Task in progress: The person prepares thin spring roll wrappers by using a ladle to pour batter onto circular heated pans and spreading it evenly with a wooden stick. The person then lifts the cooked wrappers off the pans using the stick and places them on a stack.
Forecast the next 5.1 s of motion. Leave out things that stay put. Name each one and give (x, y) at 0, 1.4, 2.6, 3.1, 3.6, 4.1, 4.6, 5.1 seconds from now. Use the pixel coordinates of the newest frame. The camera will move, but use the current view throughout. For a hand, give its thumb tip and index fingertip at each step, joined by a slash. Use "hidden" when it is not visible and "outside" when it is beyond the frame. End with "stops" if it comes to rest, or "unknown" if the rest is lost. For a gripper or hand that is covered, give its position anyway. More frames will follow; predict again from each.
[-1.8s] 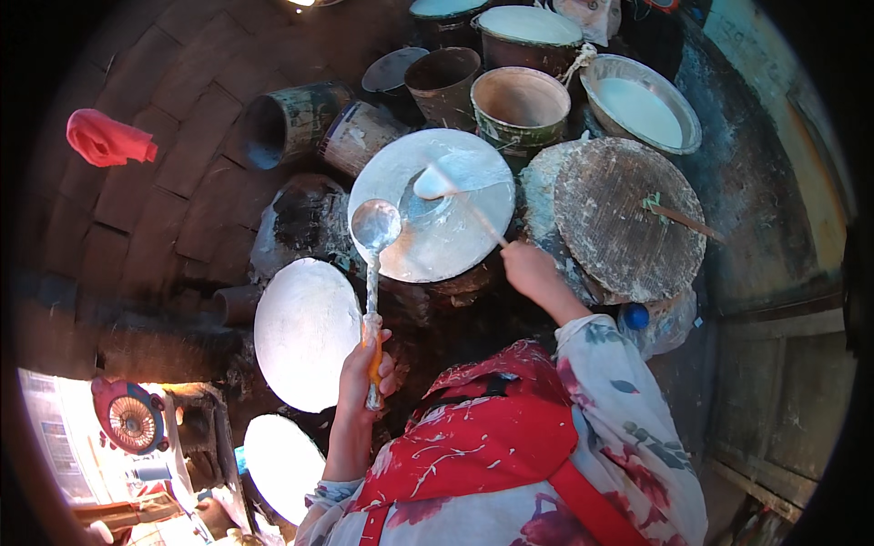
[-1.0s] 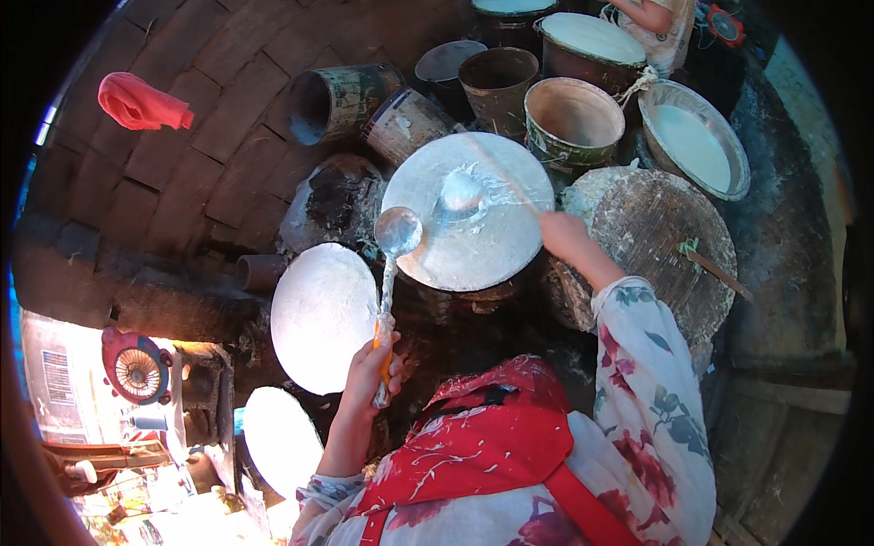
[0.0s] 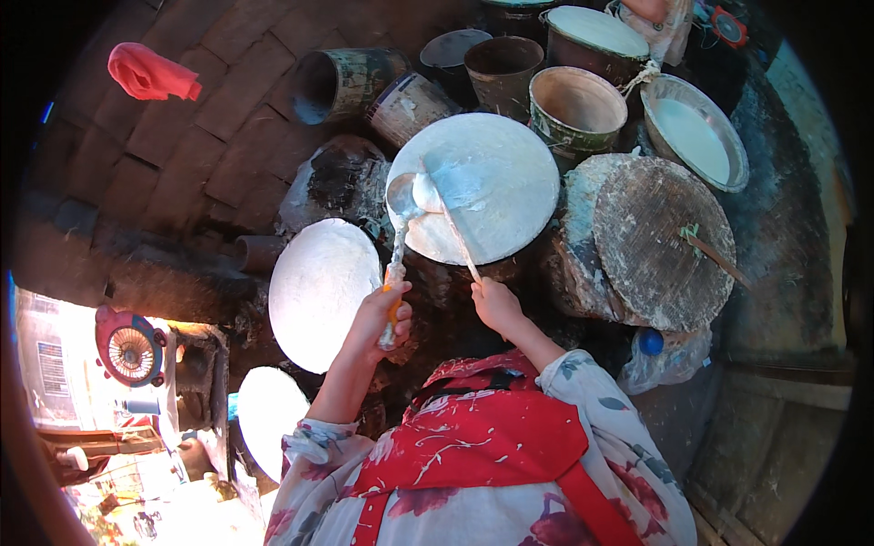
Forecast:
metal ladle with orange handle: (399, 251) (391, 455) (381, 327) (365, 385) (324, 433) (376, 480) (387, 503) (390, 499)
long wooden spreading stick: (452, 227) (469, 274) (414, 274) (386, 340) (356, 275) (410, 299) (400, 303) (374, 537)
left hand: (399, 283)/(408, 285) (408, 486)/(420, 474) (419, 352)/(417, 355) (396, 402)/(402, 394) (364, 451)/(368, 437) (409, 502)/(411, 489) (417, 523)/(420, 512) (423, 513)/(433, 509)
right hand: (474, 286)/(483, 292) (543, 300)/(555, 296) (458, 302)/(469, 305) (446, 365)/(456, 367) (427, 314)/(436, 309) (447, 322)/(459, 325) (430, 343)/(440, 349) (419, 518)/(427, 518)

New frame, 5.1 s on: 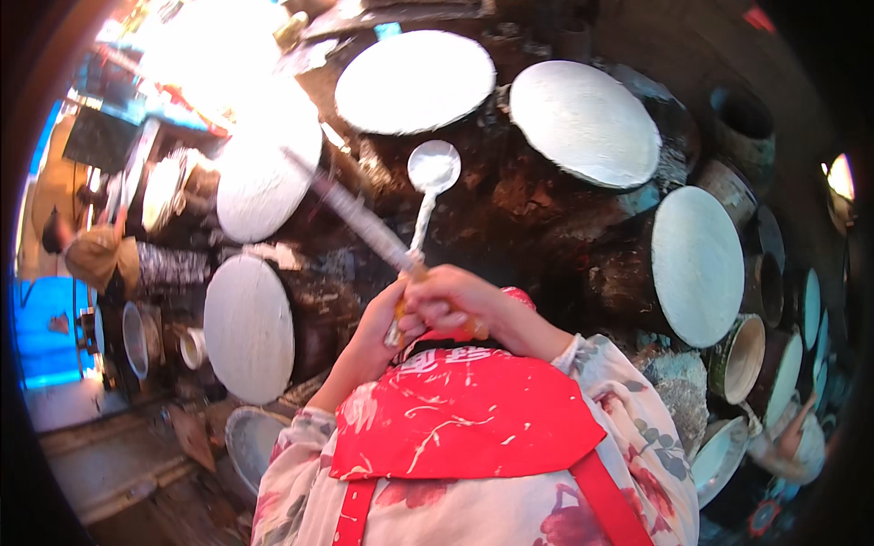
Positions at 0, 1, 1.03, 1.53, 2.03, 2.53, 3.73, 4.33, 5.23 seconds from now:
metal ladle with orange handle: (419, 235) (343, 278) (337, 282) (286, 285) (269, 363) (302, 350) (272, 447) (282, 490) (286, 502)
long wooden spreading stick: (366, 228) (490, 223) (488, 219) (430, 228) (346, 265) (326, 286) (300, 289) (301, 372) (228, 418)
left hand: (411, 281)/(420, 291) (349, 315)/(360, 317) (345, 316)/(357, 318) (307, 323)/(312, 321) (301, 390)/(305, 388) (345, 375)/(342, 377) (301, 470)/(303, 456) (298, 500)/(300, 493) (307, 510)/(309, 505)
right hand: (421, 281)/(424, 292) (508, 315)/(514, 330) (508, 314)/(515, 330) (473, 299)/(485, 318) (409, 301)/(425, 301) (384, 315)/(396, 316) (367, 321)/(379, 323) (359, 365)/(373, 362) (264, 404)/(261, 389)

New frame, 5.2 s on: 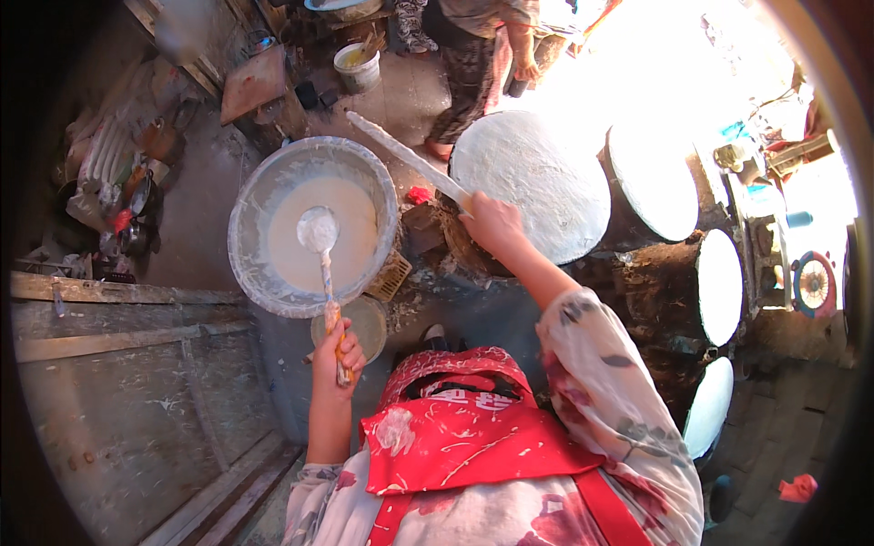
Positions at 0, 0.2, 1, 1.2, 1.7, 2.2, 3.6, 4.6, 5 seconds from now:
metal ladle with orange handle: (328, 284) (314, 301) (396, 226) (505, 253) (602, 390) (611, 426) (322, 237) (223, 273) (257, 261)
long wooden spreading stick: (410, 160) (405, 161) (789, 335) (828, 378) outside outside (486, 358) (435, 263) (435, 267)
thin round spring roll wrapper: (533, 184) (530, 179) (674, 211) (707, 322) (626, 503) outside hidden hidden hidden
left hand: (336, 322)/(347, 322) (325, 337)/(334, 336) (380, 288)/(391, 290) (474, 298)/(481, 308) (586, 373)/(579, 389) (602, 409)/(593, 422) (317, 269)/(311, 267) (228, 336)/(249, 346) (275, 291)/(280, 299)
right hand: (464, 218)/(480, 211) (453, 201)/(466, 194) (730, 263)/(729, 265) (763, 398)/(765, 388) (645, 545)/(642, 543) outside (516, 415)/(523, 418) (479, 333)/(485, 333) (477, 340)/(483, 343)

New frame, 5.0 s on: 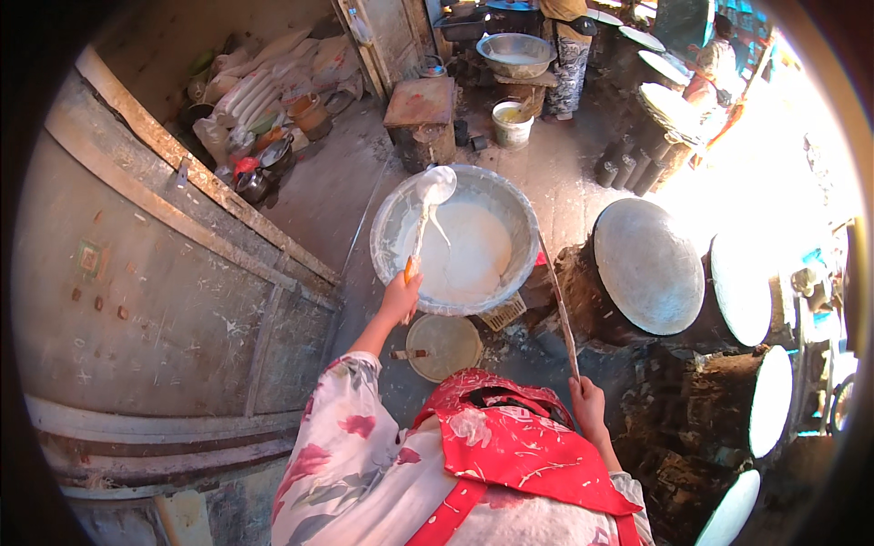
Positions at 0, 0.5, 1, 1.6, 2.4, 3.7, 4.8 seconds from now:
metal ladle with orange handle: (419, 239) (360, 53) (413, 162) (683, 235) (666, 248) (620, 235) (587, 248)
long wooden spreading stick: (561, 307) (555, 289) (576, 289) (689, 315) (698, 304) (667, 260) (649, 257)
left hand: (424, 271)/(422, 281) (330, 94)/(360, 103) (424, 207)/(418, 215) (664, 247)/(667, 260) (642, 283)/(644, 257) (603, 271)/(602, 246) (581, 278)/(574, 284)
right hand: (574, 380)/(576, 386) (561, 364)/(563, 367) (571, 366)/(568, 375) (667, 359)/(655, 363) (669, 349)/(664, 355) (667, 326)/(665, 328) (674, 313)/(673, 311)

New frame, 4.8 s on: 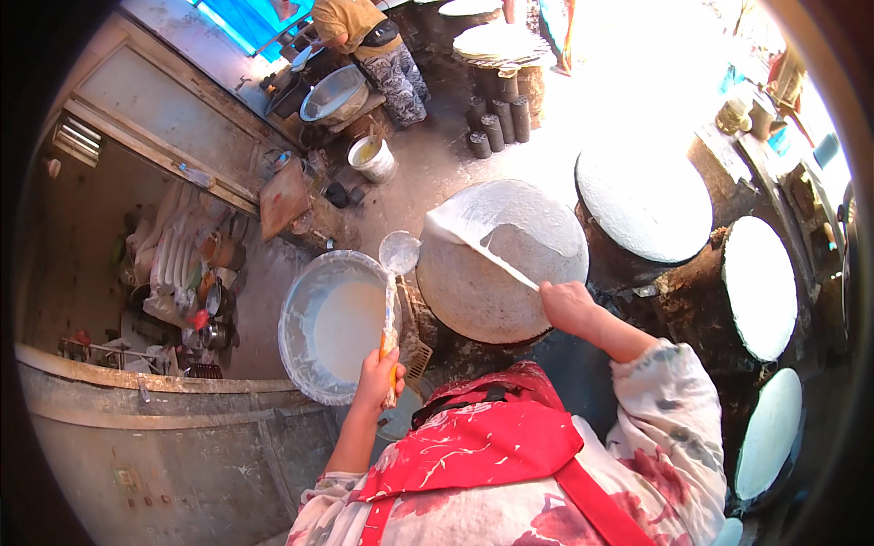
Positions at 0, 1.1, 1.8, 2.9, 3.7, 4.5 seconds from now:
metal ladle with orange handle: (391, 311) (388, 335) (408, 345) (335, 359) (363, 357) (404, 352)
long wooden spreading stick: (489, 255) (508, 228) (530, 292) (451, 330) (530, 340) (529, 353)
left hand: (395, 347)/(398, 351) (397, 373)/(400, 377) (405, 406)/(401, 396) (334, 398)/(347, 394) (358, 394)/(376, 394) (394, 392)/(412, 392)
right hand: (554, 295)/(555, 290) (579, 275)/(578, 276) (580, 347)/(591, 347) (471, 392)/(474, 397) (534, 404)/(530, 412) (553, 398)/(558, 402)

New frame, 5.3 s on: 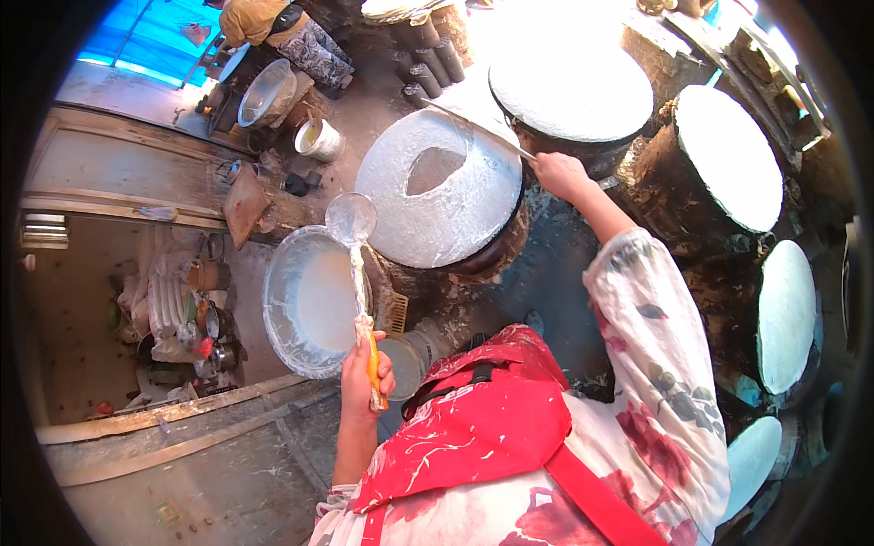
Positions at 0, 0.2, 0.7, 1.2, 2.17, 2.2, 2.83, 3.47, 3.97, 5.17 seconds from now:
metal ladle with orange handle: (361, 293) (355, 296) (362, 276) (365, 285) (359, 266) (361, 266) (325, 289) (285, 323) (283, 355) (308, 354)
long wooden spreading stick: (482, 131) (446, 187) (521, 174) (446, 190) (473, 216) (454, 221) (376, 222) (422, 230) (447, 210) (410, 309)
left hand: (360, 340)/(382, 336) (354, 342)/(376, 337) (357, 321)/(381, 319) (363, 322)/(380, 321) (365, 299)/(369, 303) (366, 299)/(370, 303) (327, 319)/(346, 315) (289, 347)/(302, 340) (289, 367)/(298, 363) (318, 371)/(322, 373)
right hand: (535, 172)/(541, 177) (513, 213)/(520, 216) (536, 233)/(541, 240) (507, 243)/(510, 240) (514, 287)/(521, 291) (496, 292)/(504, 295) (428, 296)/(441, 298) (478, 269)/(490, 269) (490, 274)/(504, 276) (450, 378)/(463, 379)

